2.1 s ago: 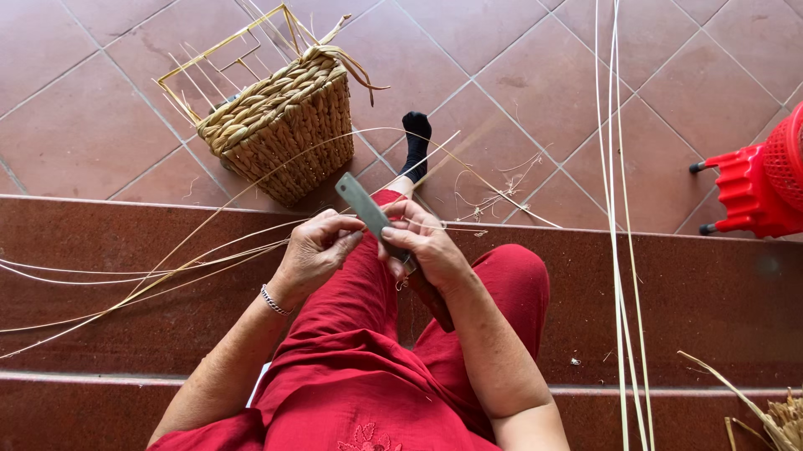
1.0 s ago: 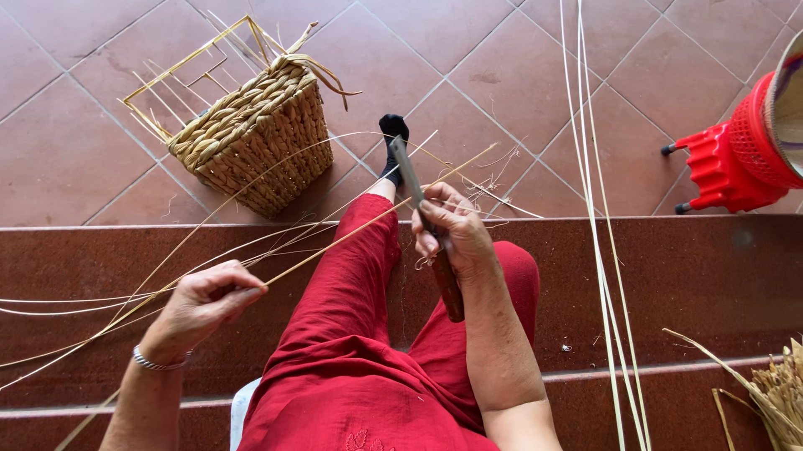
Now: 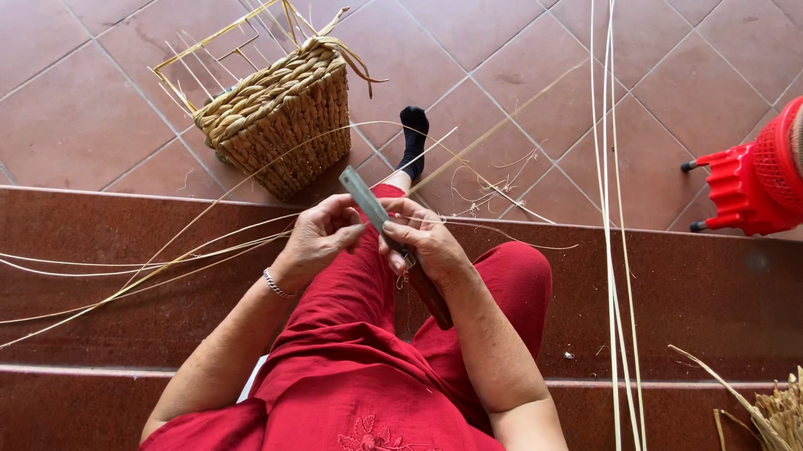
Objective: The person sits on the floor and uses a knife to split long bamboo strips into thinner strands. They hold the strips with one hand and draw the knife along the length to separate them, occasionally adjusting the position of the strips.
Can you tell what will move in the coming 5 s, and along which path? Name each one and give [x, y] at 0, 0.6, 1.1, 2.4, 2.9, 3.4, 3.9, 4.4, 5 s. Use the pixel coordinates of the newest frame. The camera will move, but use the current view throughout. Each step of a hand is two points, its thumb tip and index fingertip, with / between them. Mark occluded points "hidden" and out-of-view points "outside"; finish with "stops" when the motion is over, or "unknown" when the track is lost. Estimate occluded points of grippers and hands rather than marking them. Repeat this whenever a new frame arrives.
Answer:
knife with wooden handle: [398, 247] [396, 249] [418, 237] [468, 222] [511, 219] [482, 201] [486, 202] [478, 210] [513, 209]
long thin bamboo strip: [366, 223] [354, 232] [319, 259] [257, 269] [191, 244] [140, 269] [157, 268] [185, 288] [185, 288]
long thin bamboo strip: [245, 180] [245, 180] [245, 180] [245, 180] [245, 180] [245, 180] [245, 180] [222, 178] [175, 121]
left hand: [359, 225]/[366, 202] [346, 246]/[356, 240] [300, 272]/[315, 270] [240, 276]/[250, 274] [206, 246]/[206, 244] [238, 219]/[238, 217] [233, 271]/[241, 262] [261, 192]/[240, 179] [217, 160]/[215, 156]
right hand: [389, 221]/[376, 202] [386, 224]/[381, 209] [415, 207]/[414, 196] [477, 188]/[472, 177] [530, 175]/[523, 162] [495, 161]/[486, 150] [496, 166]/[487, 153] [485, 172]/[468, 163] [552, 168]/[516, 155]

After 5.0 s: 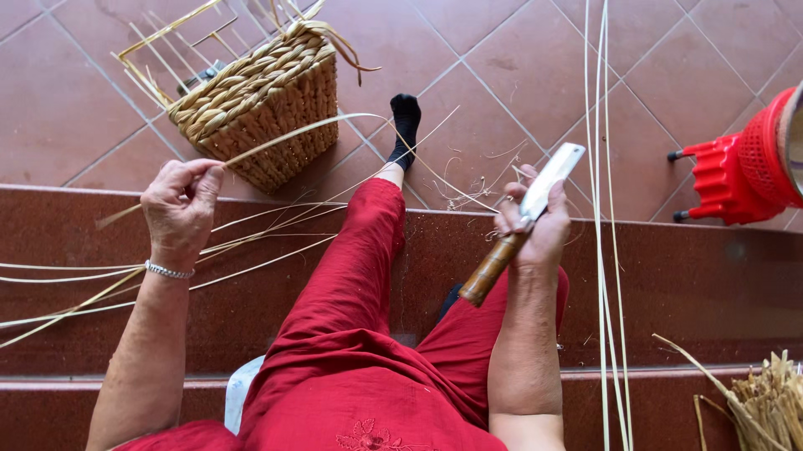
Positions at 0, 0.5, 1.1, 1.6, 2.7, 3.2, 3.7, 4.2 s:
knife with wooden handle: [523, 223] [415, 255] [407, 246] [432, 234] [466, 225] [420, 242] [409, 258] [444, 246]
long thin bamboo strip: [226, 164] [351, 233] [269, 319] [159, 341] [201, 279] [344, 292] [311, 296] [265, 305]
left hand: [219, 169]/[216, 164] [326, 234]/[329, 227] [234, 306]/[239, 303] [118, 325]/[125, 315] [136, 262]/[141, 250] [240, 246]/[241, 210] [343, 242]/[347, 236] [256, 259]/[262, 250]
right hand: [564, 184]/[528, 169] [407, 217]/[390, 194] [404, 209]/[395, 184] [434, 203]/[430, 176] [474, 194]/[476, 171] [421, 209]/[423, 190] [404, 228]/[403, 209] [443, 217]/[449, 199]

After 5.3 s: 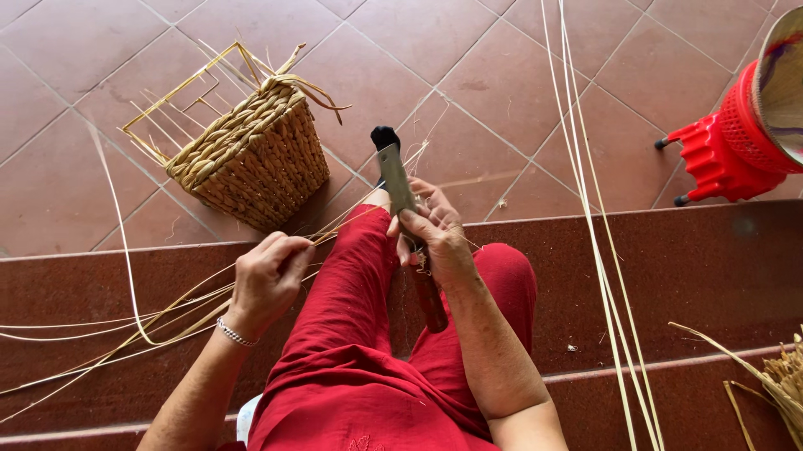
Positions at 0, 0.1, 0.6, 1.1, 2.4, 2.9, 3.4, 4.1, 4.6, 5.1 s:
knife with wooden handle: [413, 238] [401, 246] [389, 257] [411, 245] [402, 254] [452, 227] [379, 281] [393, 268] [404, 262] [425, 249]
long thin bamboo strip: [220, 312] [230, 309] [241, 300] [211, 310] [274, 283] [295, 259] [333, 254] [324, 275] [297, 303] [252, 326]
left hand: [310, 248]/[308, 244] [320, 250]/[321, 246] [316, 260]/[319, 258] [286, 282]/[292, 277] [353, 238]/[356, 233] [315, 255]/[319, 248] [337, 261]/[352, 265] [319, 284]/[330, 295] [283, 311]/[302, 321] [240, 334]/[255, 341]
right hand: [408, 211]/[405, 185] [389, 220]/[386, 200] [374, 231]/[372, 218] [398, 216]/[397, 206] [387, 228]/[375, 208] [453, 193]/[450, 163] [363, 259]/[355, 244] [381, 243]/[379, 231] [395, 237]/[390, 221] [417, 223]/[417, 213]

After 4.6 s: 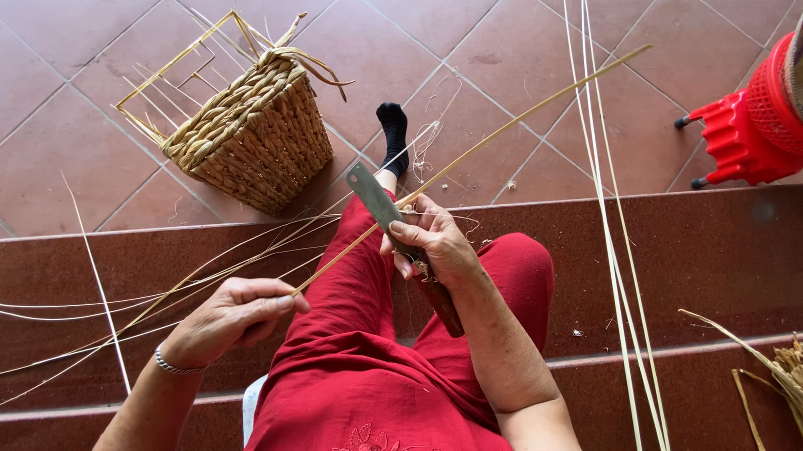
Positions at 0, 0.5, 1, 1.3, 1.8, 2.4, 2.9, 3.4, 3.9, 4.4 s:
knife with wooden handle: [408, 249] [430, 235] [447, 224] [431, 232] [416, 241] [454, 219] [408, 245] [513, 191] [376, 265] [386, 257]
long thin bamboo strip: [297, 292] [252, 316] [210, 316] [203, 309] [226, 317] [201, 325] [237, 309] [267, 274] [289, 262] [286, 274]
left hand: [284, 299]/[304, 309] [242, 322]/[257, 328] [198, 320]/[209, 327] [275, 282]/[283, 255] [342, 251]/[342, 247] [288, 275]/[293, 274] [358, 227]/[357, 220] [255, 280]/[269, 278] [339, 244]/[343, 229] [332, 262]/[332, 250]
right hand: [398, 223]/[393, 207] [422, 208]/[421, 198] [441, 195]/[442, 183] [422, 199]/[426, 190] [407, 214]/[408, 202] [455, 187]/[452, 180] [391, 216]/[381, 191] [531, 146]/[518, 126] [360, 245]/[351, 226] [370, 237]/[367, 224]

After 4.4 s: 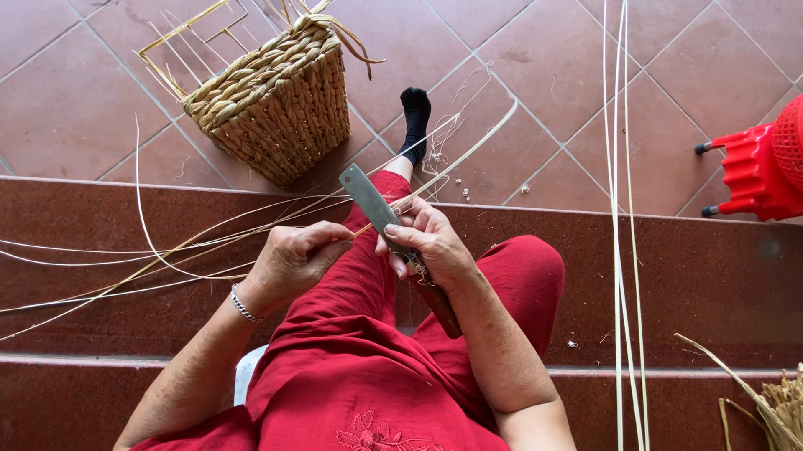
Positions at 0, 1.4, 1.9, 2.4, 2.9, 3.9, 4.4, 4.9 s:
knife with wooden handle: [403, 251] [442, 228] [454, 222] [453, 226] [416, 251] [433, 234] [439, 234] [451, 229]
long thin bamboo strip: [301, 254] [258, 274] [251, 274] [314, 243] [317, 241] [308, 255] [287, 272] [256, 284]
left hand: [349, 248]/[350, 236] [267, 278]/[273, 269] [247, 279]/[256, 276] [355, 227]/[360, 215] [354, 230]/[360, 218] [326, 260]/[337, 244] [299, 276]/[312, 261] [250, 292]/[264, 279]
right hand: [390, 228]/[388, 214] [438, 199]/[442, 189] [454, 191]/[459, 183] [457, 198]/[443, 163] [407, 225]/[396, 196] [421, 209]/[421, 198] [431, 208]/[432, 197] [448, 200]/[453, 191]

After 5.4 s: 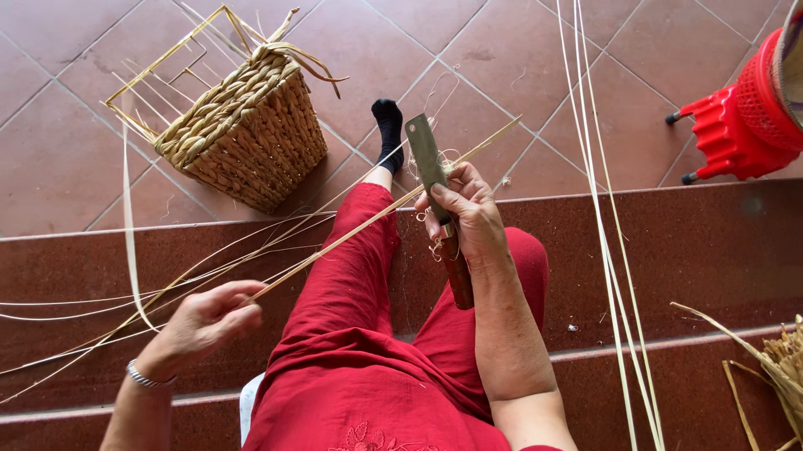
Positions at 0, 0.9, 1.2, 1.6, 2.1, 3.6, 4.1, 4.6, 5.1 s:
knife with wooden handle: [442, 213] [385, 252] [389, 250] [395, 244] [441, 213] [488, 184] [503, 197] [478, 200] [460, 199]
long thin bamboo strip: [245, 302] [245, 290] [240, 296] [235, 302] [213, 320] hidden [161, 312] [171, 311] [171, 311]
long thin bamboo strip: [209, 268] [209, 268] [209, 268] [209, 268] [209, 268] [209, 268] [209, 268] [209, 268] [234, 231]
left hand: [251, 313]/[263, 288] [331, 258]/[339, 243] [324, 268]/[331, 254] [317, 275]/[325, 260] [278, 291]/[285, 277] [28, 315]/[41, 314] [290, 265]/[293, 264] [317, 217]/[312, 210] [291, 201]/[292, 199]
right hand: [435, 187]/[441, 177] [375, 230]/[374, 218] [378, 230]/[378, 214] [384, 223]/[385, 212] [436, 186]/[436, 179] [488, 146]/[482, 130] [505, 157]/[495, 142] [482, 166]/[475, 146] [462, 170]/[458, 146]

